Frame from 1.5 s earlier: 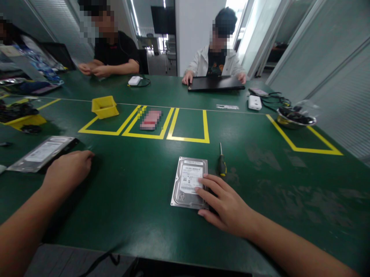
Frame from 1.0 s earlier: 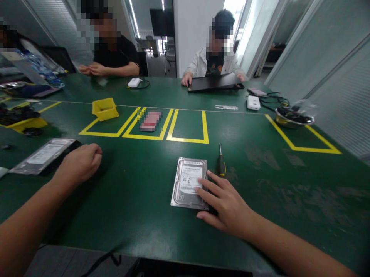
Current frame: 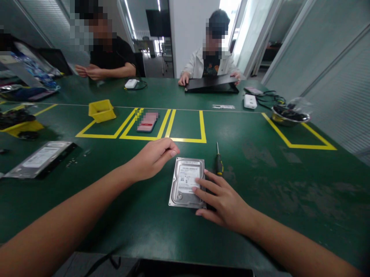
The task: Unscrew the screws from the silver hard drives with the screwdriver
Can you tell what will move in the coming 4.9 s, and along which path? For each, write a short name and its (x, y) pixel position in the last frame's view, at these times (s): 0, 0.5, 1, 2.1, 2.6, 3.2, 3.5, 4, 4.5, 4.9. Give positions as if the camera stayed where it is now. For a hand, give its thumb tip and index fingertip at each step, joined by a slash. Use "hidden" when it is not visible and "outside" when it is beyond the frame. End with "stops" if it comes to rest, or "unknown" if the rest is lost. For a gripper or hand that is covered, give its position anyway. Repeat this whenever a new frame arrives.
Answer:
left hand: (176, 150)/(176, 154) (191, 153)/(190, 155) (199, 157)/(203, 160) (202, 159)/(204, 159) (201, 161)/(204, 159) (202, 162)/(206, 159) (202, 162)/(206, 159) (202, 162)/(207, 157) stops

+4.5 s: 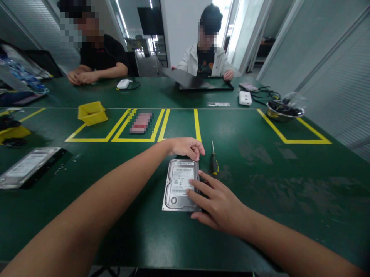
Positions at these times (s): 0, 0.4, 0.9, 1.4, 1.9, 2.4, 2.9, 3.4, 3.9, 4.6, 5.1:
black and yellow screwdriver: (214, 161) (214, 161) (214, 161) (214, 161) (214, 161) (212, 158) (214, 159) (219, 153) (220, 128) (210, 139) (210, 139)
left hand: (197, 162)/(203, 156) (197, 163)/(202, 156) (197, 163)/(201, 157) (193, 160)/(193, 157) (196, 179)/(193, 168) (199, 177)/(194, 162) stops
right hand: (194, 218)/(187, 193) (194, 217)/(186, 193) (195, 218)/(187, 193) (196, 219)/(187, 193) (214, 174)/(210, 161) (219, 173)/(209, 165) (219, 172)/(208, 166) (223, 157)/(213, 150) (220, 130)/(219, 127) (210, 135)/(215, 138) (211, 135)/(215, 138)

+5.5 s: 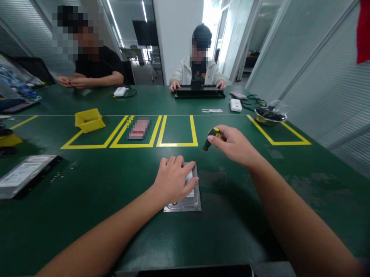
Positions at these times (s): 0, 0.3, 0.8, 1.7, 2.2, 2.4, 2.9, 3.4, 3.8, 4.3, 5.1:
black and yellow screwdriver: (209, 142) (209, 141) (209, 141) (203, 144) (197, 145) (197, 144) (198, 144) (196, 145) (196, 145) (194, 145) (193, 145)
left hand: (197, 178)/(194, 164) (197, 178)/(194, 164) (197, 178)/(195, 164) (190, 173)/(188, 167) (180, 168)/(175, 157) (181, 170)/(175, 160) (180, 170)/(179, 163) (185, 172)/(180, 162) stops
right hand: (209, 137)/(211, 140) (210, 136)/(212, 139) (209, 137)/(213, 140) (205, 144)/(201, 142) (198, 143)/(192, 137) (194, 134)/(193, 138) (200, 138)/(198, 138) (198, 138)/(192, 138) (198, 139)/(191, 140) (199, 140)/(191, 141) (195, 140)/(190, 141)

